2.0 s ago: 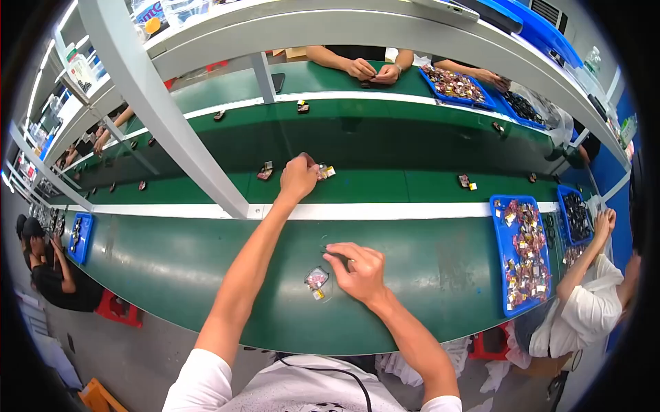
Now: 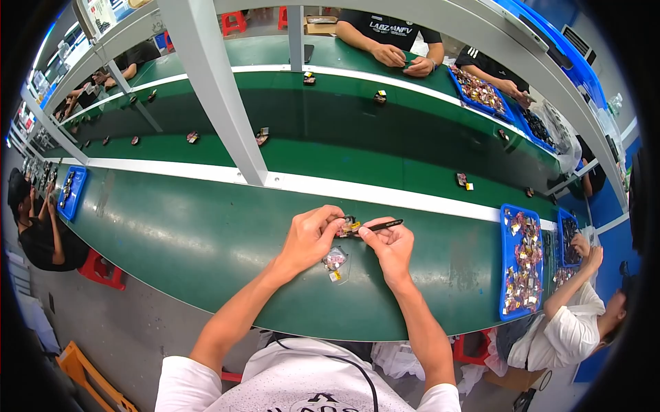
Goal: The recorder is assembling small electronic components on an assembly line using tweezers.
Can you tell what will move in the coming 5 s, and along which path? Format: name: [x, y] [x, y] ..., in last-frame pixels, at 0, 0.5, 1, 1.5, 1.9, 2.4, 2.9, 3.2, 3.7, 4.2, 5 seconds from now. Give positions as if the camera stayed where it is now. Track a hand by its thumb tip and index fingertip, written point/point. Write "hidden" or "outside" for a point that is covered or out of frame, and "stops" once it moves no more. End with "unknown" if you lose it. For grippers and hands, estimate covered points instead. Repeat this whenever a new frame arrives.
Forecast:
black tweezers: [379, 227] [381, 230] [380, 238] [380, 239] [381, 236] [377, 242] [366, 248] [372, 233] [377, 232] [376, 229] [388, 224]
small circuit module with yellow-taped battery: [349, 227] [353, 226] [351, 225] [351, 224] [349, 225] [350, 226] [363, 230] [335, 150] [280, 144] stops
small circuit module with yellow-taped battery: [334, 262] [334, 262] [334, 262] [334, 262] [334, 262] [334, 262] [334, 262] [334, 262] [338, 261] [334, 272] [341, 225]
left hand: [339, 221]/[340, 215] [340, 222]/[344, 215] [339, 219]/[345, 214] [340, 221]/[345, 214] [340, 220]/[344, 214] [341, 222]/[345, 216] [341, 225]/[343, 216] [318, 152]/[315, 146] [334, 254]/[337, 238] [334, 266]/[332, 254] [336, 220]/[334, 215]
right hand: [363, 230]/[366, 225] [363, 232]/[367, 227] [359, 236]/[364, 233] [361, 237]/[365, 234] [361, 236]/[366, 232] [358, 240]/[362, 236] [353, 240]/[355, 241] [362, 229]/[366, 227] [364, 227]/[372, 224] [366, 226]/[373, 221] [374, 222]/[378, 220]

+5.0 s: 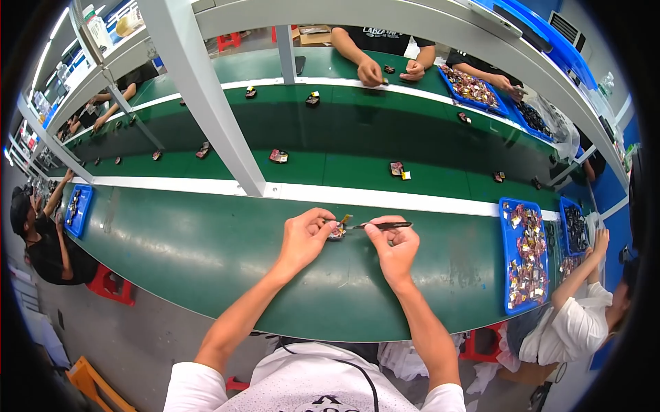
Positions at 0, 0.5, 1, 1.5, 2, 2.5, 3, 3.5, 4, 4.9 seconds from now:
black tweezers: [384, 226] [373, 233] [377, 230] [379, 228] [377, 229] [381, 228] [379, 237] [377, 242] [374, 243] [367, 252]
right hand: [370, 225]/[374, 222] [358, 233]/[363, 230] [364, 231]/[367, 228] [366, 230]/[368, 224] [364, 229]/[367, 225] [370, 229]/[371, 225] [361, 237]/[366, 233] [358, 240]/[362, 237] [357, 241]/[362, 238] [351, 246]/[353, 245]

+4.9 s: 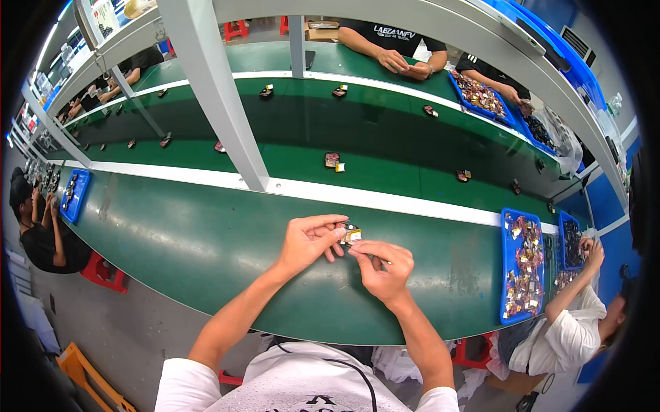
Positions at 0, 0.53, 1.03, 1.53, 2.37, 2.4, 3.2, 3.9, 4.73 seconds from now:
black tweezers: [371, 255] [361, 261] [383, 231] [374, 235] [372, 237] [372, 237] [375, 235] [378, 235] [377, 243]
small circuit module with yellow-taped battery: [350, 235] [355, 237] [318, 195] [280, 152] stops
small circuit module with yellow-taped battery: [333, 162] [333, 162] [333, 162] [326, 161] [344, 235] stops
left hand: [341, 230]/[346, 218] [344, 230]/[344, 225] [366, 159]/[356, 151] [304, 154]/[306, 150] [329, 231]/[330, 222] [330, 231]/[331, 223] [333, 236]/[337, 226] [335, 236]/[338, 224] [334, 230]/[342, 224]
right hand: [355, 248]/[357, 247] [354, 251]/[351, 251] [372, 228]/[378, 222] [364, 233]/[369, 229] [356, 238]/[360, 235] [355, 239]/[359, 235] [358, 240]/[360, 234] [362, 238]/[364, 233] [359, 243]/[362, 239]

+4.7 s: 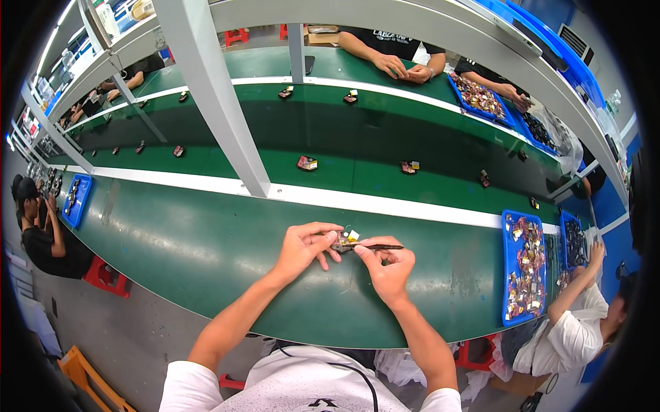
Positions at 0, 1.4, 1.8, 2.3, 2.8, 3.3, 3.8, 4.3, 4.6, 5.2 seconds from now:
black tweezers: [377, 247] [370, 253] [369, 255] [361, 264] [374, 247] [366, 247] [363, 244] [378, 238] stops
small circuit module with yellow-taped battery: [346, 241] [342, 241] [344, 242] [343, 243] [326, 198] [290, 158] stops
small circuit module with yellow-taped battery: [409, 167] [409, 167] [409, 167] [409, 167] [409, 167] [409, 167] [368, 181] [343, 249] [340, 247] [345, 243]
left hand: [335, 235]/[342, 229] [333, 237]/[338, 230] [334, 240]/[339, 231] [336, 244]/[340, 232] [320, 194]/[320, 189] [351, 150]/[348, 145] [348, 172]/[342, 170] [337, 234]/[336, 229] stops
right hand: [359, 247]/[362, 244] [354, 254]/[359, 248] [352, 255]/[357, 250] [350, 258]/[349, 258] [361, 243]/[366, 239] [355, 246]/[360, 241] [350, 245]/[357, 242] [361, 239]/[365, 236] stops

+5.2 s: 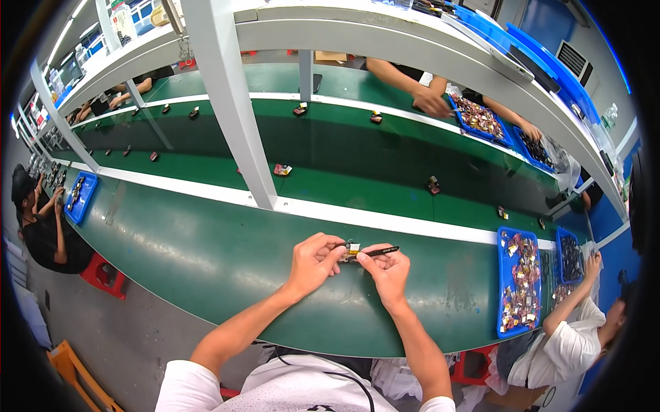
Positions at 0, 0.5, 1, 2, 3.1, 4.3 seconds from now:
black tweezers: [376, 252] [375, 252] [376, 260] [376, 260] [371, 266] [373, 258]
small circuit module with yellow-taped battery: [350, 251] [350, 252] [351, 250] [351, 250] [346, 247] [359, 205]
left hand: [341, 249]/[341, 244] [340, 248]/[341, 242] [340, 244]/[345, 244] [341, 249]/[346, 246] [340, 248]/[345, 244] [336, 202]/[334, 198]
right hand: [362, 255]/[365, 250] [360, 257]/[362, 252] [359, 259]/[363, 256] [359, 262]/[364, 259] [357, 264]/[360, 263] [362, 256]/[366, 254]

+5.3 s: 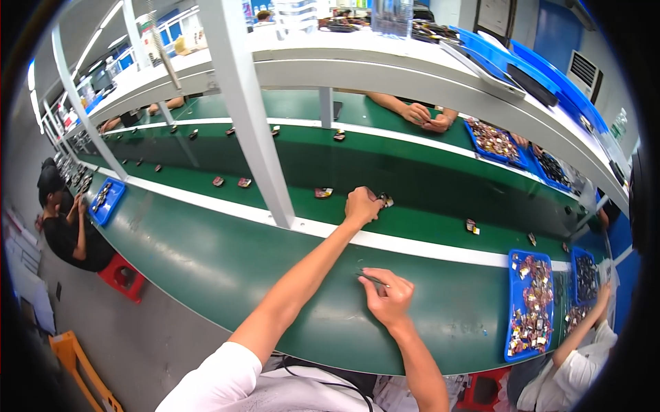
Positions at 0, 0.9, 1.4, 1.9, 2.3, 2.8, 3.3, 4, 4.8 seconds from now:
black tweezers: [373, 279] [390, 271] [391, 271] [391, 271] [392, 271] [392, 271] [388, 277] [390, 275] [382, 280]
small circuit module with yellow-taped battery: [383, 200] [356, 260] [358, 258] [359, 256] [359, 259] [359, 263] [355, 268] [354, 267] [347, 253]
left hand: [380, 203]/[371, 201] [355, 264]/[358, 259] [357, 264]/[359, 259] [358, 266]/[360, 259] [356, 263]/[358, 258] [355, 265]/[360, 264] [356, 269]/[362, 269] [358, 269]/[365, 269] [349, 257]/[355, 256]
right hand: [365, 277]/[369, 275] [375, 271]/[380, 268] [377, 270]/[380, 267] [377, 271]/[380, 267] [376, 272]/[380, 268] [375, 273]/[380, 267] [372, 279]/[377, 277] [373, 277]/[376, 274] [368, 278]/[373, 273]

